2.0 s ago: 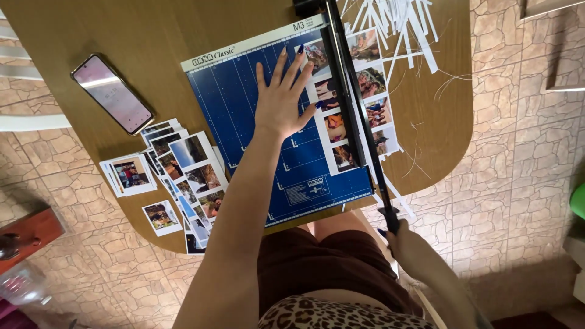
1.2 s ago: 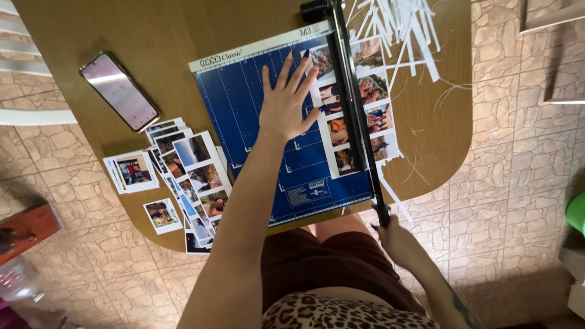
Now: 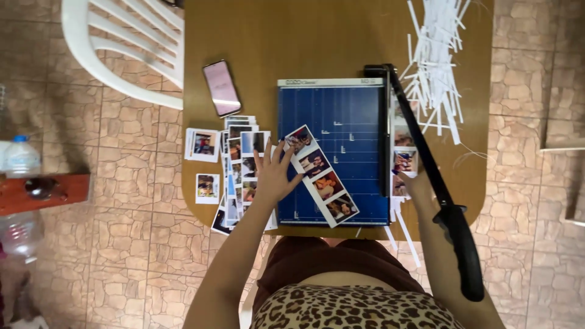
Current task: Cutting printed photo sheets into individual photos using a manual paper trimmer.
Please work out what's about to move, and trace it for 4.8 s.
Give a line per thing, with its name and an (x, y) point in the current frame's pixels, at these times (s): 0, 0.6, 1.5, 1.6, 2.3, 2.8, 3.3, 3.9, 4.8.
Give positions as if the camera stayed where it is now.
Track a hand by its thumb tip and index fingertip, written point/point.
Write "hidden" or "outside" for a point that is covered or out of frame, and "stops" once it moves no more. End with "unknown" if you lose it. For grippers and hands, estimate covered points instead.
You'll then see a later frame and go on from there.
four-photo strip with orange picture: (321, 175) (320, 179) (317, 187) (317, 187) (326, 190) (328, 185) hidden hidden hidden
four-photo strip with group picture: (405, 146) (437, 210) (332, 182) (331, 182) (334, 180) (335, 176) (333, 168) hidden hidden
stack of photo strips: (245, 175) (245, 175) (255, 176) (256, 176) (263, 173) (248, 180) (226, 170) (316, 172) (315, 171)
left hand: (303, 176)/(293, 148) (283, 182)/(273, 165) (265, 180)/(230, 171) (266, 180)/(233, 171) (269, 173)/(244, 171) (254, 184)/(240, 174) (232, 189)/(223, 161) (302, 179)/(316, 155) (273, 163)/(245, 148)
right hand: (396, 171)/(426, 161) (450, 216)/(447, 213) (358, 201)/(363, 181) (352, 205)/(359, 179) (334, 210)/(343, 183) (340, 203)/(347, 178) (345, 190)/(337, 167) (361, 199)/(365, 187) (336, 207)/(340, 182)

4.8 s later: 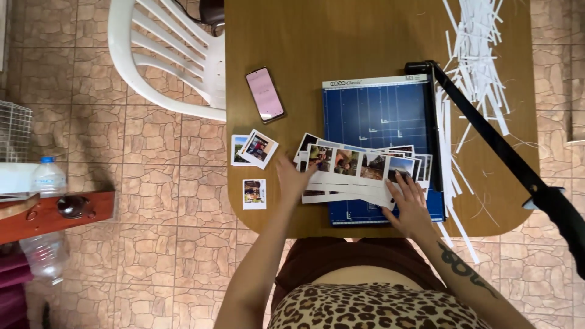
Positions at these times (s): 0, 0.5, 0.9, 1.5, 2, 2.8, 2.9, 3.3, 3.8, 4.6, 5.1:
stack of photo strips: (362, 170) (362, 169) (361, 166) (352, 143) (357, 137) (384, 143) (386, 142) (371, 137) (365, 138) (361, 141) (312, 184)
left hand: (320, 164)/(289, 151) (323, 167)/(313, 159) (318, 166)/(312, 160) (321, 150)/(319, 143) (316, 145)/(303, 118) (320, 145)/(335, 134) (321, 145)/(330, 127) (326, 143)/(331, 124) (325, 144)/(320, 130) (319, 151)/(313, 142) (295, 221)/(286, 214)
right hand: (383, 206)/(386, 180) (382, 208)/(383, 181) (391, 191)/(423, 160) (400, 149)/(394, 144) (384, 141)/(378, 134) (448, 122)/(441, 118) (460, 129)/(440, 126) (424, 134)/(417, 131) (428, 138)/(424, 135) (419, 120)/(418, 128) (339, 157)/(335, 138)

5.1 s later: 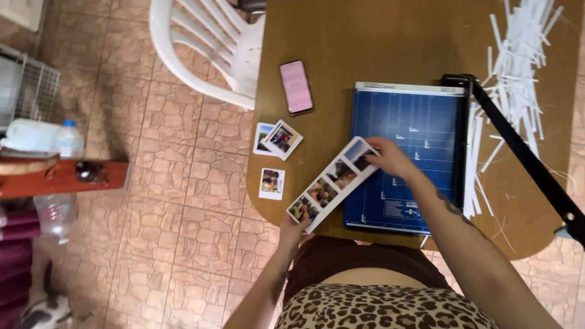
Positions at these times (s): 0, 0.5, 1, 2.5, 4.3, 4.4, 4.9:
stack of photo strips: (333, 184) (312, 184) (314, 179) stops
four-photo strip with blue-sky picture: hidden hidden (314, 179) (321, 175) (377, 181) stops
bunch of white paper offcuts: (474, 164) (474, 164) (474, 164) (474, 164) (479, 157) (483, 159) (470, 150)
left hand: (311, 218)/(302, 210) (305, 225)/(303, 224) (304, 219)/(300, 222) (302, 222)/(290, 228) (353, 199)/(346, 190) (355, 198)/(347, 193) (360, 198)/(350, 197)
right hand: (365, 161)/(363, 142) (325, 146)/(320, 133) (325, 141)/(325, 132) (332, 131)/(331, 129) (461, 199)/(456, 179) (454, 201)/(444, 182) (462, 176)/(456, 160)

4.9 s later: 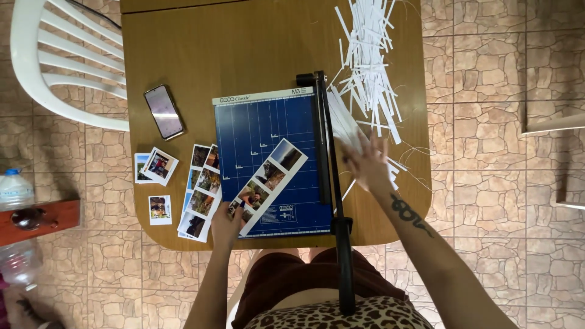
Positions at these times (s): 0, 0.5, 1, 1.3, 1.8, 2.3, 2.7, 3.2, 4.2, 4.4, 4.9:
four-photo strip with blue-sky picture: (261, 186) (261, 187) (259, 174) stops
bunch of white paper offcuts: (354, 137) (356, 128) (376, 149) (389, 156) (389, 156) (390, 149) (385, 131) (382, 116) (379, 106) stops
left hand: (241, 207)/(238, 207) (240, 207)/(236, 206) (304, 243)/(310, 214) (322, 235)/(340, 235) (322, 244)/(341, 248) (322, 243)/(338, 243) (321, 237)/(336, 237) (318, 232)/(333, 233) (318, 227)/(329, 225) (319, 228)/(329, 226) (314, 232)/(315, 206)
right hand: (348, 164)/(342, 149) (351, 168)/(341, 155) (340, 188)/(339, 162) (343, 192)/(342, 166) (333, 207)/(331, 197) (353, 187)/(363, 162) (370, 161)/(377, 144) (351, 131)/(366, 112) (344, 106)/(344, 100) (322, 112)/(319, 118) (365, 235)/(382, 206)

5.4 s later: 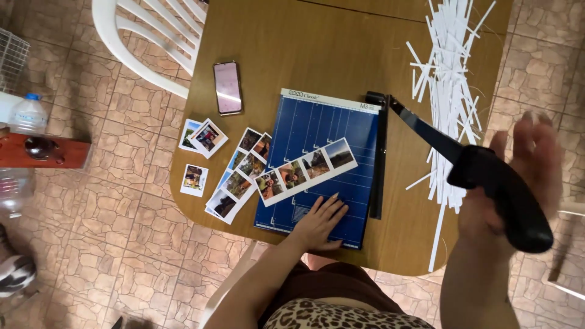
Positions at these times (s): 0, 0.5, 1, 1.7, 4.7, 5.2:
black trimmer blade arm: (454, 153) (465, 154) (465, 154) (465, 154) (402, 198) (402, 207)
four-photo strip with blue-sky picture: (305, 172) (305, 172) (305, 172) (305, 172) (296, 169) (339, 152)
left hand: (342, 241)/(348, 206) (342, 238)/(350, 207) (342, 237)/(352, 208) (343, 237)/(353, 209) (287, 202)/(276, 172) (312, 167)/(319, 146)
right hand: (503, 191)/(525, 162) (391, 139)/(388, 140) (393, 129)/(385, 129) (430, 145)/(418, 140) (424, 291)/(442, 283) (393, 326)/(416, 305)

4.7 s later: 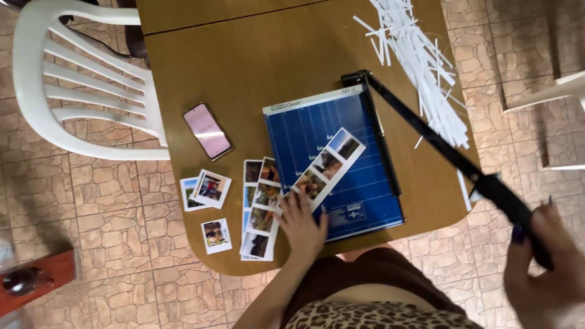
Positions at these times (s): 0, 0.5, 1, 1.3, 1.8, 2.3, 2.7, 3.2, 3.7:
black trimmer blade arm: (452, 157) (444, 163) (434, 183) (430, 191) (427, 202) (437, 183) stops
four-photo strip with blue-sky picture: (320, 175) (349, 142) (348, 137) (349, 137) (350, 136) (353, 137) (352, 139) stops
left hand: (326, 210)/(301, 188) (332, 167)/(329, 145) (323, 155)/(324, 139) (308, 152)/(305, 144) (321, 153)/(309, 128) (329, 154)/(311, 131) (328, 153)/(311, 130) (327, 155)/(316, 130) (326, 156)/(316, 129)
right hand: (524, 231)/(540, 216) (497, 275)/(511, 247) unknown

